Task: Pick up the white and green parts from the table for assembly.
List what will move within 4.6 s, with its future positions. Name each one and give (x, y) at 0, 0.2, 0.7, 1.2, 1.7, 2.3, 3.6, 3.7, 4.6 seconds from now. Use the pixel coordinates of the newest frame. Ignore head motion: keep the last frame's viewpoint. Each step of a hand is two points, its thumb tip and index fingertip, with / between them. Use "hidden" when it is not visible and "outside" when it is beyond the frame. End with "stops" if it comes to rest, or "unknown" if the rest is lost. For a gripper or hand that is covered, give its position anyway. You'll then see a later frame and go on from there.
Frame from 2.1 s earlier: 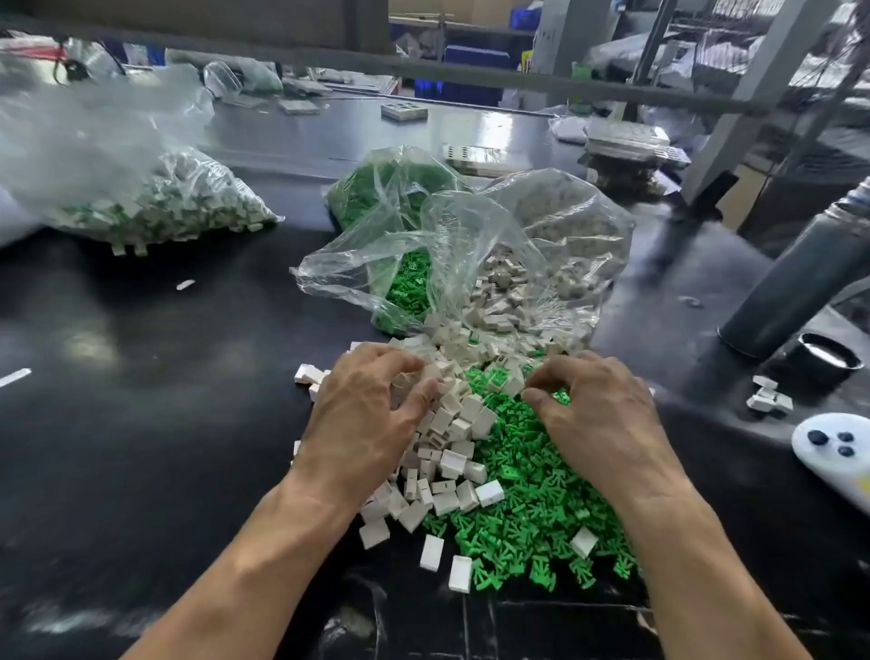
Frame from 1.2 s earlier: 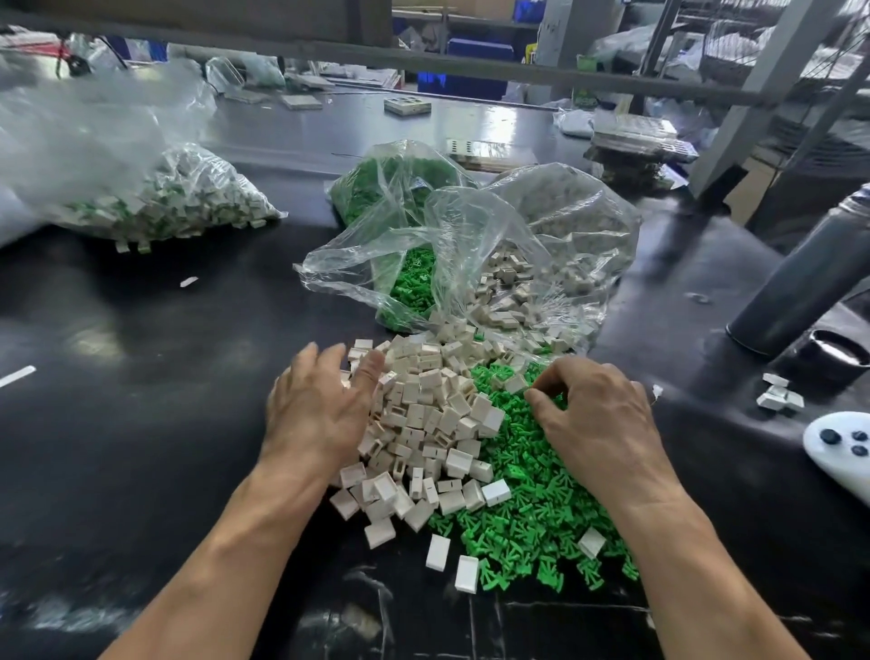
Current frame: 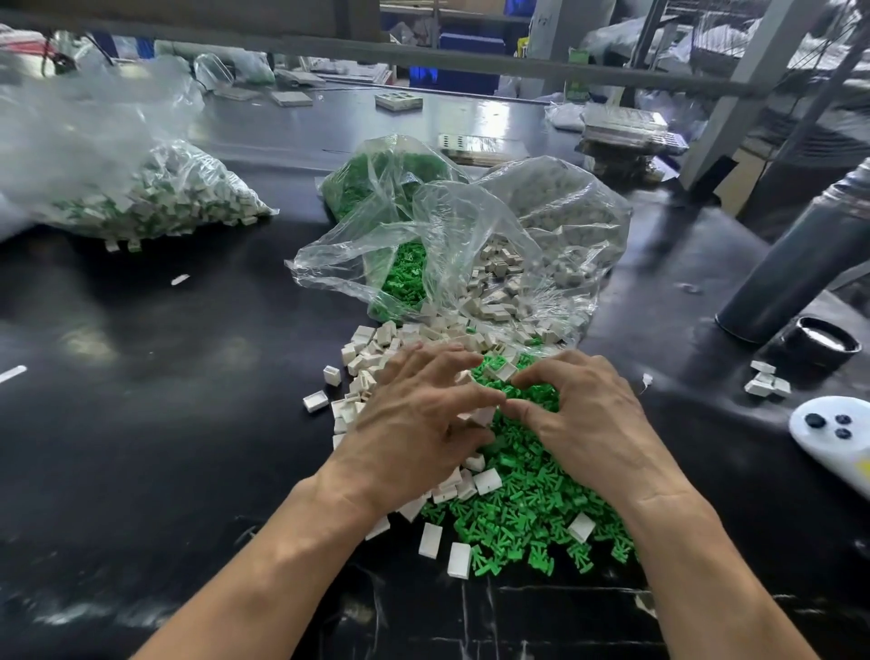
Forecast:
white plastic housing: hidden hidden hidden (431, 349) (438, 353) (446, 346) (456, 364) (456, 364) (447, 373)
green plastic clip: hidden hidden hidden hidden (482, 351) (475, 357) (474, 359) (475, 359) (463, 373)
left hand: (498, 438)/(510, 390) (489, 414)/(492, 373) (465, 374)/(465, 336) (437, 361)/(438, 327) (448, 360)/(446, 346) (446, 352)/(445, 335) (459, 372)/(455, 362) (457, 373)/(457, 363) (446, 383)/(457, 362)
right hand: (498, 397)/(507, 375) (501, 394)/(508, 379) (510, 376)/(513, 375) (507, 360)/(523, 369) (494, 346)/(475, 349) (481, 354)/(481, 354) (470, 370)/(475, 358) (471, 372)/(474, 357) (460, 388)/(463, 384)

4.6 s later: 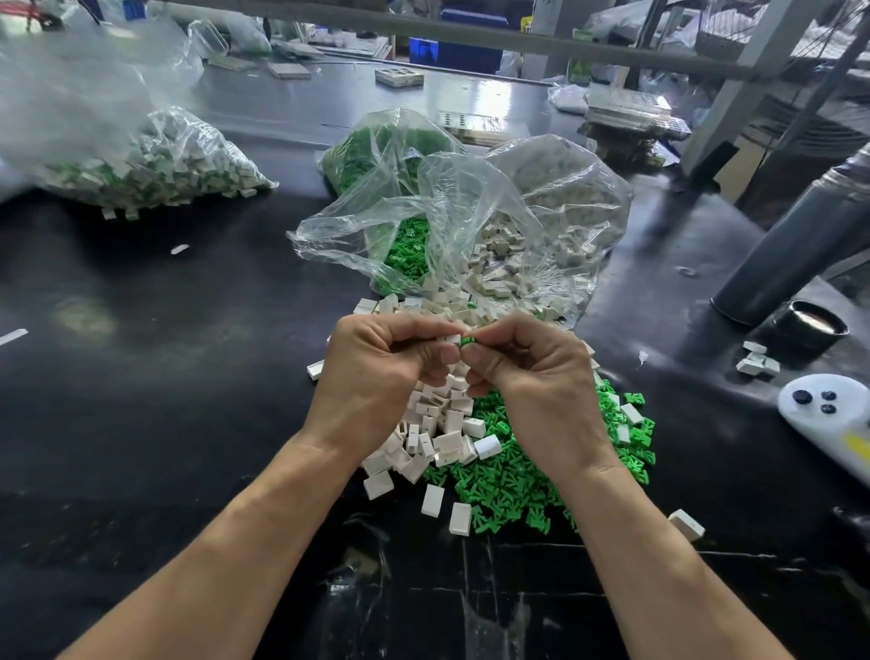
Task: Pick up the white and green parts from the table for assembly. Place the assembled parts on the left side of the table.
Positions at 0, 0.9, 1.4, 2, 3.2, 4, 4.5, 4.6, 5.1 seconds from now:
white plastic housing: (453, 340) (455, 331) (453, 341) (468, 327) (490, 338) (469, 320) (463, 327) (438, 318) hidden
green plastic clip: (468, 340) (467, 330) (464, 341) (480, 327) (502, 333) (480, 318) (470, 326) (448, 317) hidden
left hand: (451, 350)/(462, 329) (460, 344)/(457, 334) (446, 352)/(458, 337) (472, 336)/(470, 326) (505, 344)/(499, 337) (478, 327)/(470, 319) (465, 334)/(466, 323) (437, 323)/(438, 313) (264, 321)/(260, 325)
right hand: (464, 355)/(468, 351) (471, 342)/(469, 328) (464, 354)/(462, 347) (500, 301)/(440, 365) (509, 319)/(458, 342) (487, 315)/(477, 314) (476, 324)/(471, 326) (484, 324)/(477, 322) (505, 326)/(502, 329)

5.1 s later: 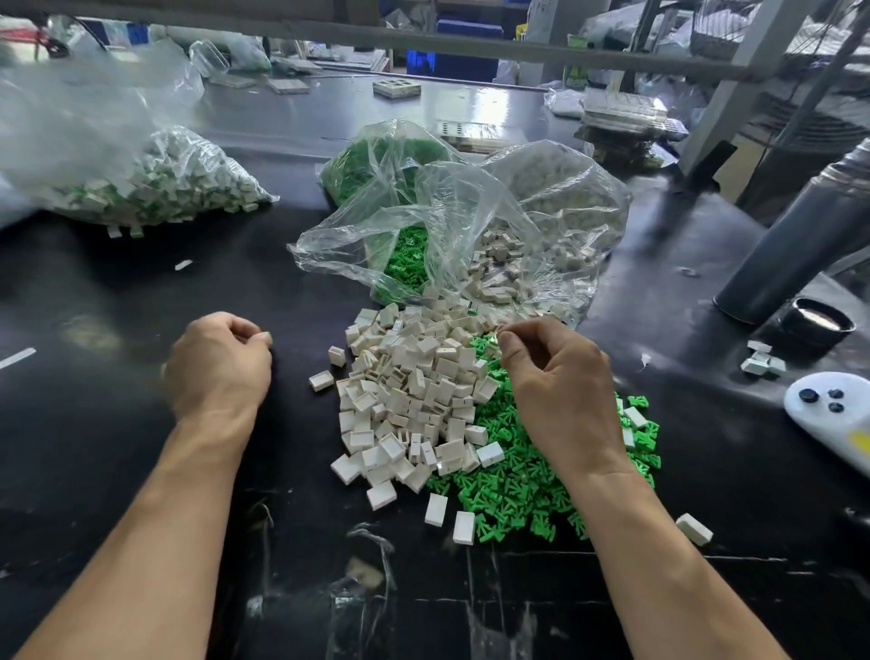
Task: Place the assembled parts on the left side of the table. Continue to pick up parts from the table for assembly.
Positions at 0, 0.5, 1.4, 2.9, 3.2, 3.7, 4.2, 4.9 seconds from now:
left hand: (266, 334)/(263, 338) (297, 325)/(289, 321) (372, 329)/(370, 335) (455, 341)/(455, 325) (458, 345)/(461, 327) (457, 339)/(457, 325) (466, 351)/(468, 329) (446, 342)/(453, 333)
right hand: (504, 333)/(502, 336) (512, 334)/(510, 334) (525, 357)/(526, 361) (487, 337)/(485, 324) (486, 333)/(483, 324) (477, 341)/(476, 327) (476, 344)/(474, 330) (476, 340)/(466, 334)

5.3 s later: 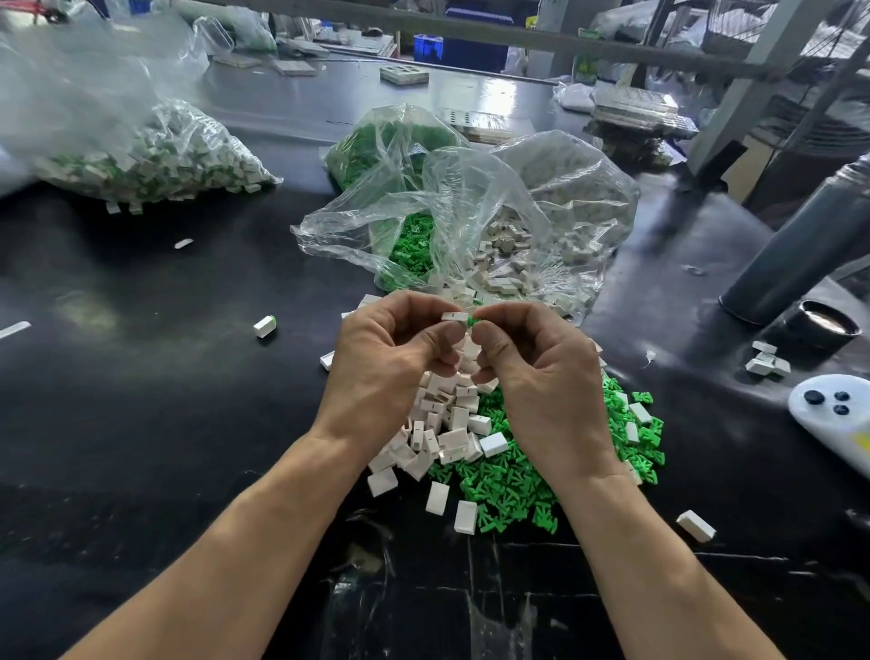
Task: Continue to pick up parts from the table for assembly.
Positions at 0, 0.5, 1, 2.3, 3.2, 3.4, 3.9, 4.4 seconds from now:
white plastic housing: (454, 318) (452, 330) (452, 333) (461, 327) (459, 332) (459, 326) (458, 325) (474, 321)
left hand: (460, 328)/(457, 318) (453, 339)/(454, 329) (449, 341)/(456, 332) (463, 338)/(466, 328) (459, 343)/(462, 335) (460, 339)/(462, 331) (457, 333)/(462, 317) (475, 328)/(472, 319)
right hand: (478, 331)/(478, 321) (470, 340)/(467, 330) (472, 342)/(470, 334) (481, 335)/(478, 329) (477, 342)/(470, 332) (479, 339)/(468, 326) (475, 336)/(469, 328) (518, 294)/(457, 346)

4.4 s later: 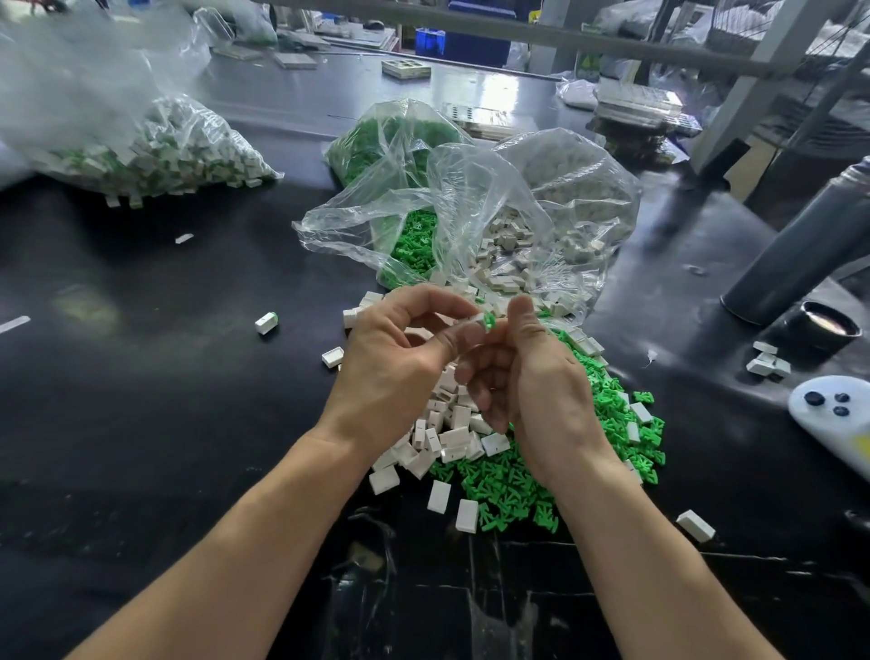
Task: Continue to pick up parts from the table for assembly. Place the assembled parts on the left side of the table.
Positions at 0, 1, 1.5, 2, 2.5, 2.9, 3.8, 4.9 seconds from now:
white plastic housing: (477, 320) (505, 328) (515, 332) (514, 332) (511, 333) (511, 331) (405, 287) hidden
green plastic clip: (489, 320) (517, 324) (525, 329) (522, 329) (519, 330) (518, 330) hidden hidden
left hand: (479, 327)/(475, 318) (510, 339)/(504, 327) (521, 343)/(520, 333) (519, 341)/(520, 332) (520, 341)/(521, 333) (518, 340)/(517, 334) (414, 297)/(410, 282) (372, 318)/(374, 317)
right hand: (522, 293)/(460, 345) (534, 284)/(488, 369) (532, 297)/(473, 334) (529, 308)/(475, 335) (533, 309)/(477, 341) (526, 309)/(467, 340) (525, 304)/(511, 327) (519, 348)/(523, 351)

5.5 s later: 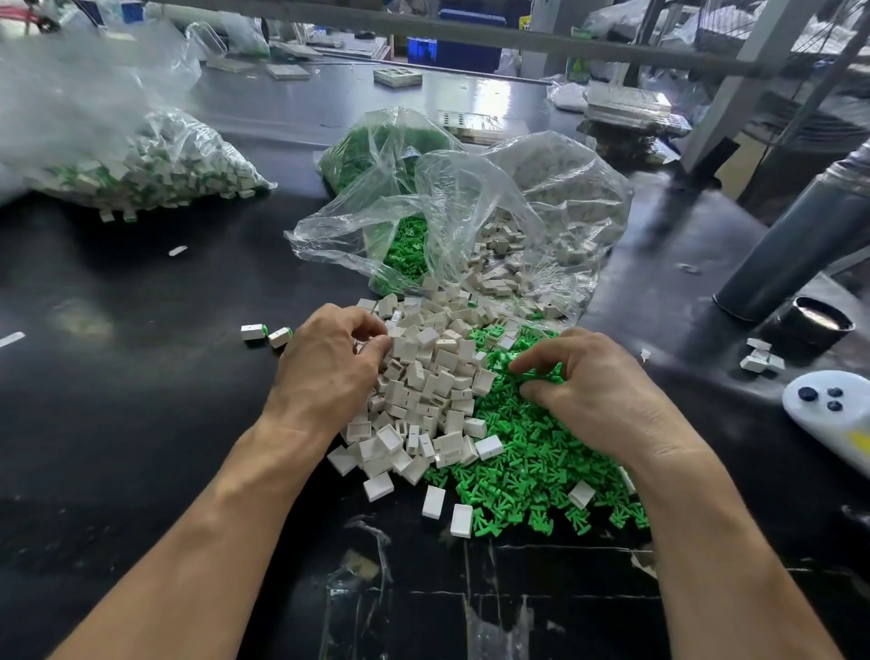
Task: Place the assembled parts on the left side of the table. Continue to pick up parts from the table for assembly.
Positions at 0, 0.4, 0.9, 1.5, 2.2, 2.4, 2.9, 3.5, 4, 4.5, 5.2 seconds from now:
white plastic housing: hidden hidden hidden (417, 344) (423, 339) (430, 335) (453, 318) (462, 326) (460, 331) (461, 327) (454, 334)
green plastic clip: hidden hidden hidden hidden hidden hidden (494, 319) (476, 321) (472, 331) stops
left hand: (387, 335)/(386, 331) (388, 333)/(387, 331) (396, 332)/(393, 335) (428, 346)/(411, 338) (424, 343)/(423, 334) (430, 339)/(429, 327) (445, 327)/(450, 305) (459, 331)/(457, 319) (461, 338)/(458, 325) (461, 337)/(459, 321) (452, 345)/(464, 331)
right hand: (514, 383)/(504, 369) (508, 396)/(509, 377) (526, 351)/(533, 350) (521, 349)/(520, 351) (505, 362)/(505, 361) (511, 346)/(511, 349) (502, 326)/(495, 301) (483, 331)/(482, 314) (475, 340)/(473, 324) (477, 337)/(478, 329) (470, 343)/(470, 337)

